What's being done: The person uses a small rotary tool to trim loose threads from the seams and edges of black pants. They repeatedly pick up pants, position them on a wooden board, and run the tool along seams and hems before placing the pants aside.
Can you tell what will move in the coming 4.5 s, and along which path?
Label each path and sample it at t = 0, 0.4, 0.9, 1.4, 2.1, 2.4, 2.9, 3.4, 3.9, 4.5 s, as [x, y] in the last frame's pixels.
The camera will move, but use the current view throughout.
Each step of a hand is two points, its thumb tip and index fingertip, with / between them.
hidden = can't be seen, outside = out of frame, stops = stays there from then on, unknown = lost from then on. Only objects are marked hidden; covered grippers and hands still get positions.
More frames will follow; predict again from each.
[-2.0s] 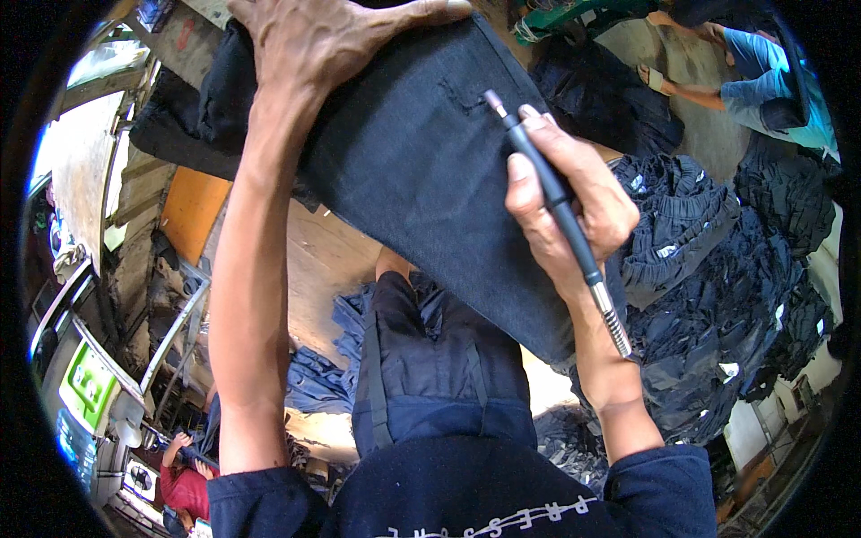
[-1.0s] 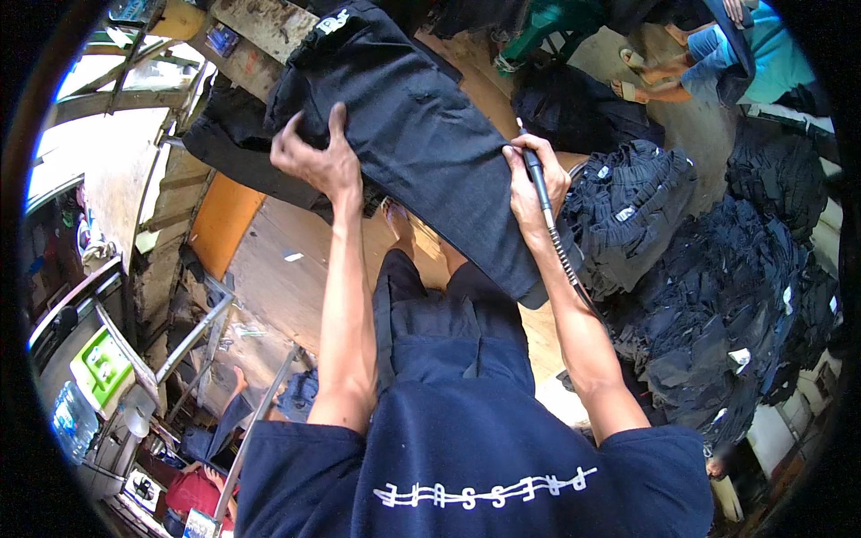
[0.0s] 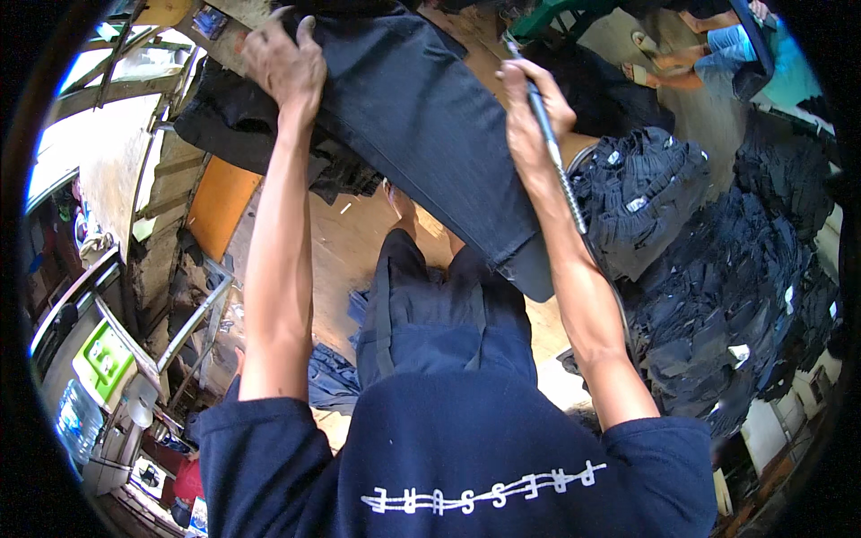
black rotary tool: [541, 114] [572, 256] [555, 290] [560, 284] [557, 288] [547, 295] [549, 293] [556, 286] [549, 293] [548, 292]
black pants: [424, 128] [427, 144] [463, 183] [464, 187] [466, 186] [469, 185] stops
left hand: [315, 24]/[278, 22] [510, 249]/[487, 232] [500, 256]/[475, 217] [512, 249]/[473, 217] [505, 259]/[472, 216] [499, 252]/[472, 213] stops
right hand: [504, 73]/[509, 69] [554, 222]/[570, 203] [541, 268]/[542, 251] [546, 262]/[550, 245] [540, 270]/[543, 256] [529, 278]/[529, 263] [535, 273]/[535, 260] [545, 267]/[544, 252] [536, 275]/[535, 260] [535, 275]/[534, 260]

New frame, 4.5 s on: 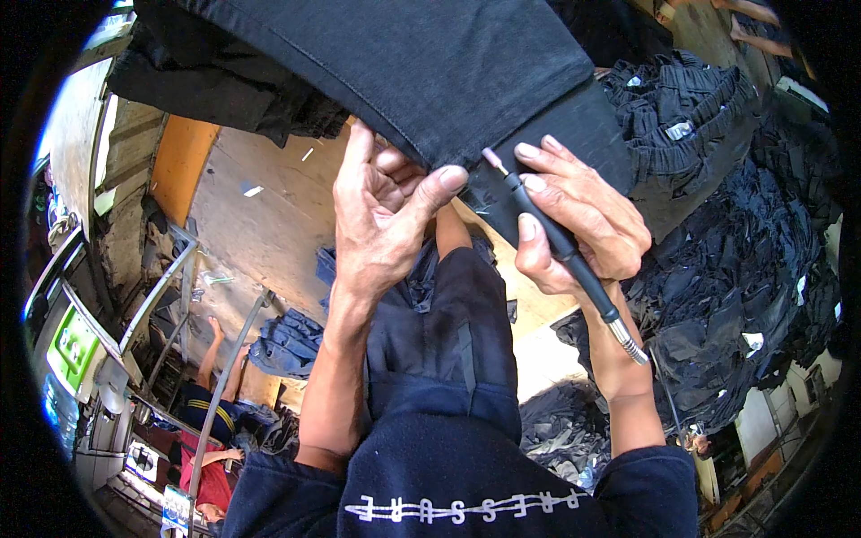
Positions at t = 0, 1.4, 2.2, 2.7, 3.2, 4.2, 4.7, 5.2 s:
black rotary tool: [561, 245] [593, 220] [581, 236] [604, 211] [617, 201] [624, 195] [616, 200] [601, 212]
black pants: [404, 54] [396, 46] [393, 54] [395, 43] [391, 43] [392, 37] [393, 43] [393, 45]
right hand: [535, 210]/[534, 178] [560, 186]/[563, 151] [549, 202]/[548, 167] [577, 176]/[582, 141] [590, 165]/[600, 130] [599, 148]/[610, 120] [590, 162]/[598, 128] [569, 182]/[576, 145]

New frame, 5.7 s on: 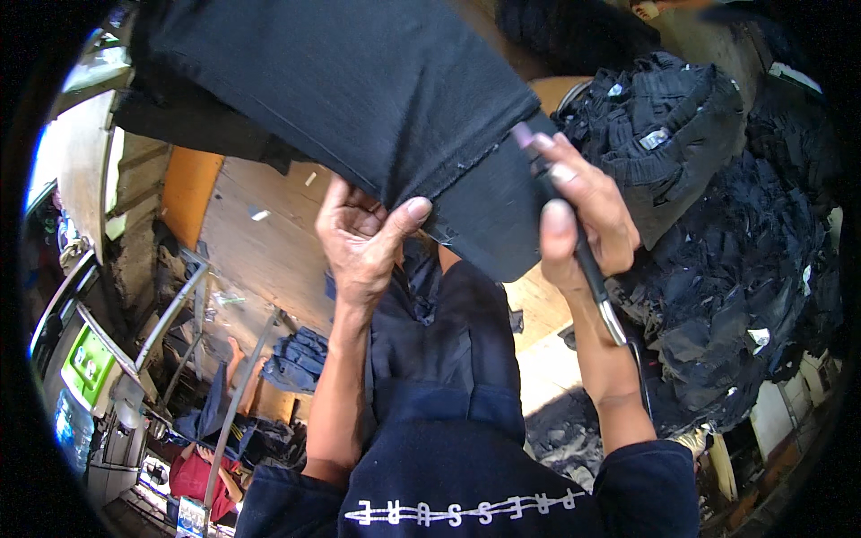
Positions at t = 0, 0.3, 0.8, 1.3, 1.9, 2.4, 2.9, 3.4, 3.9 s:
black rotary tool: [574, 235] [633, 220] [590, 191] [591, 189] [618, 194] [646, 280] [735, 333] [584, 219] [516, 136]
black pants: [343, 74] [287, 25] [299, 18] [290, 28] [328, 56] [393, 87] [597, 219] [488, 153] [452, 134]
left hand: [424, 200]/[377, 144] [319, 193]/[264, 154] [204, 5]/outside [172, 42]/[175, 28] [428, 182]/[401, 183] [202, 33]/[157, 18] [455, 151]/[406, 118] [430, 29]/[372, 26] [427, 32]/[404, 29]
right hand: [555, 201]/[561, 156] [624, 128]/[599, 112] [559, 111]/[565, 102] [555, 121]/[566, 118] [561, 157]/[577, 146] [619, 235]/[632, 228] [752, 292]/[754, 292] [548, 180]/[579, 163] [481, 100]/[511, 77]

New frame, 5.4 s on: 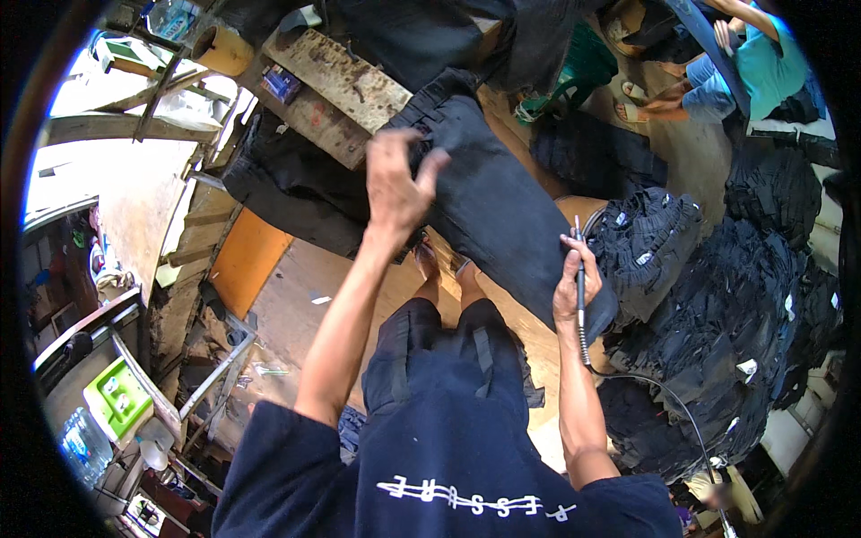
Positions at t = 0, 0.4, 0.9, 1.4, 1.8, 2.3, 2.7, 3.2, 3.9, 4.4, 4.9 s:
black rotary tool: [581, 280] [482, 203] [465, 214] [466, 216] [469, 212] [473, 206] [476, 204] [481, 202] [478, 194] [481, 201] [479, 207]
black pants: [491, 202] [486, 173] [479, 164] [476, 167] [480, 163] [481, 162] [483, 163] [485, 163] [485, 160] [483, 164] [480, 167]
left hand: [438, 144]/[408, 124] [441, 185]/[421, 155] [428, 193]/[403, 149] [427, 192]/[401, 148] [429, 191]/[400, 149] [432, 191]/[398, 148] [433, 193]/[395, 147] [433, 195]/[394, 149] [431, 196]/[423, 159] [432, 193]/[393, 145] [431, 191]/[391, 144]
right hand: [568, 245]/[567, 234] [460, 186]/[464, 168] [449, 202]/[446, 182] [449, 204]/[443, 183] [451, 201]/[447, 182] [455, 194]/[453, 174] [459, 191]/[459, 171] [459, 189]/[462, 170] [455, 181]/[462, 165] [458, 187]/[461, 170] [458, 194]/[456, 175]

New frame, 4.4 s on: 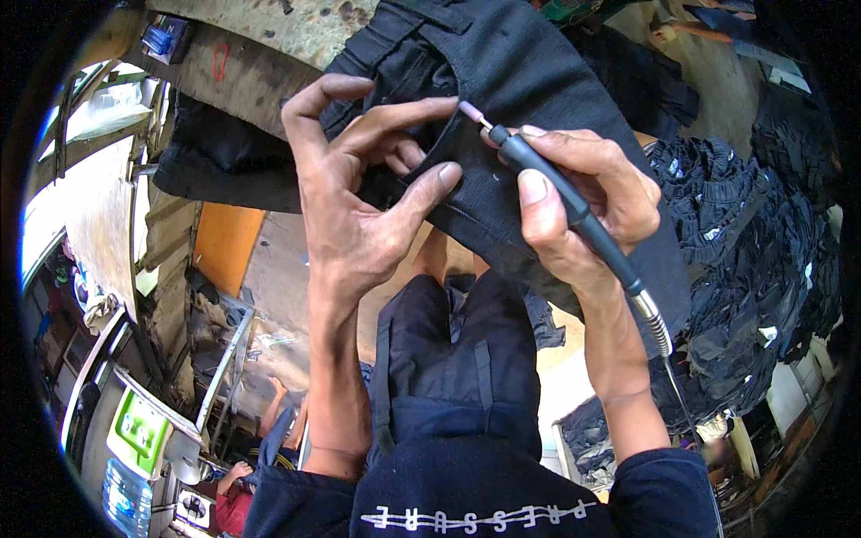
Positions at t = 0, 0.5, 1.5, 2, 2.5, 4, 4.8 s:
black rotary tool: [574, 210] [569, 222] [673, 193] [674, 186] [717, 282] [657, 352] [664, 344]
black pants: [545, 108] [539, 111] [512, 163] [533, 178] [573, 219] [595, 259] [594, 257]
left hand: [459, 174]/[362, 83] [455, 170]/[357, 81] [481, 198]/[399, 210] [417, 99]/[333, 127] [562, 208]/[409, 228] [610, 318]/[583, 287] [608, 318]/[581, 287]
right hand: [520, 170]/[528, 135] [521, 186]/[517, 146] [634, 174]/[642, 156] [616, 169]/[640, 147] [710, 254]/[710, 224] [639, 336]/[647, 329] [653, 326]/[660, 315]

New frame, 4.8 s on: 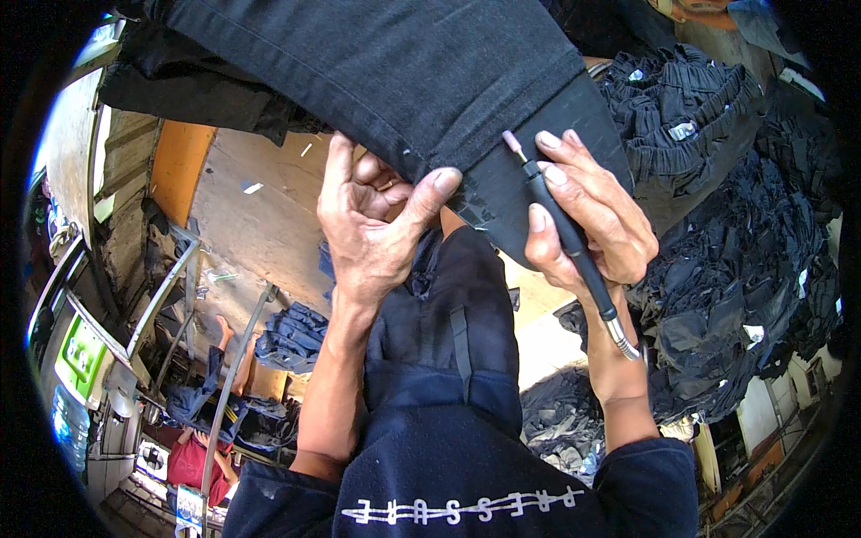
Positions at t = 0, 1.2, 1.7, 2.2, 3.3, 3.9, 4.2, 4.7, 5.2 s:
black rotary tool: [570, 239] [564, 242] [543, 259] [622, 215] [595, 233] [608, 209] [595, 218] [578, 233] [616, 210]
black pants: [397, 61] [395, 64] [397, 63] [370, 37] [377, 50] [392, 47] [390, 50] [386, 48] [382, 32]
left hand: [447, 175]/[390, 116] [448, 174]/[390, 115] [443, 173]/[384, 115] [476, 150]/[391, 128] [447, 174]/[378, 127] [456, 159]/[380, 109] [454, 157]/[378, 104] [453, 162]/[382, 110] [461, 164]/[310, 116]
right hand: [547, 202]/[548, 166] [534, 209]/[538, 174] [511, 231]/[505, 199] [581, 176]/[602, 139] [557, 200]/[561, 164] [573, 176]/[589, 140] [564, 189]/[572, 152] [543, 204]/[542, 177] [589, 170]/[599, 131]

